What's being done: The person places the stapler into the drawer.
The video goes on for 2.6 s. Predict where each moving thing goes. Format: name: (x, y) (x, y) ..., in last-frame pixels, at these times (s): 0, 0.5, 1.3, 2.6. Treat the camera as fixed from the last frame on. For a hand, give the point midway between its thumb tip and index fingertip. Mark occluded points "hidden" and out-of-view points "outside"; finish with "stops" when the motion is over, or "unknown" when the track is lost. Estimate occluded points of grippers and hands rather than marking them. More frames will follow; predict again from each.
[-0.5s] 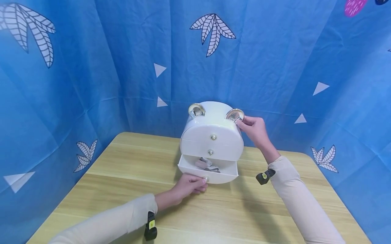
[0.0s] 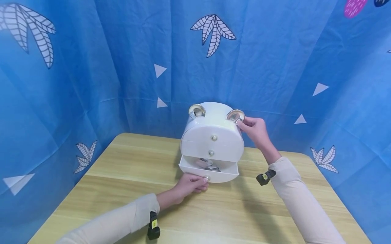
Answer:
white bottom drawer with pearl knob: (208, 174) (208, 174) (209, 172) (209, 165)
left hand: (205, 182) (205, 182) (207, 178) (207, 169)

